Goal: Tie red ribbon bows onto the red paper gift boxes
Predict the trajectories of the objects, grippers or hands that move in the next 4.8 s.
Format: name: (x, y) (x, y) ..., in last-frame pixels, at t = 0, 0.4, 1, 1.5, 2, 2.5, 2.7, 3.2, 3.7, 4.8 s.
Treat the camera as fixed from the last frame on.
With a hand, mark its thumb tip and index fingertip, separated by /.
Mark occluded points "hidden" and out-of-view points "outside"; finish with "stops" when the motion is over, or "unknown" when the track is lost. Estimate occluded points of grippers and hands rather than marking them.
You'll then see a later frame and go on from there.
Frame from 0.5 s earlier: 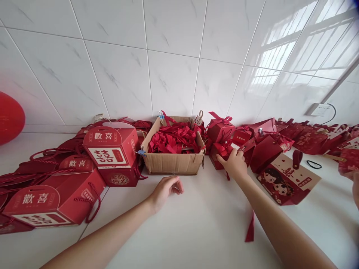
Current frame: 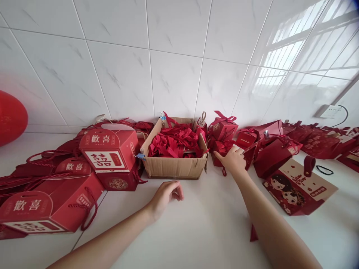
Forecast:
small red gift box with gold emblem and bow: (220, 153) (217, 147) (214, 145) (211, 143) (211, 143) (211, 143) (211, 143) (211, 143) (211, 143) hidden
red hexagonal gift box with ribbon bow: (223, 129) (223, 129) (227, 128) (231, 128) (213, 133) stops
right hand: (216, 152)/(233, 149) (207, 155)/(211, 146) unknown

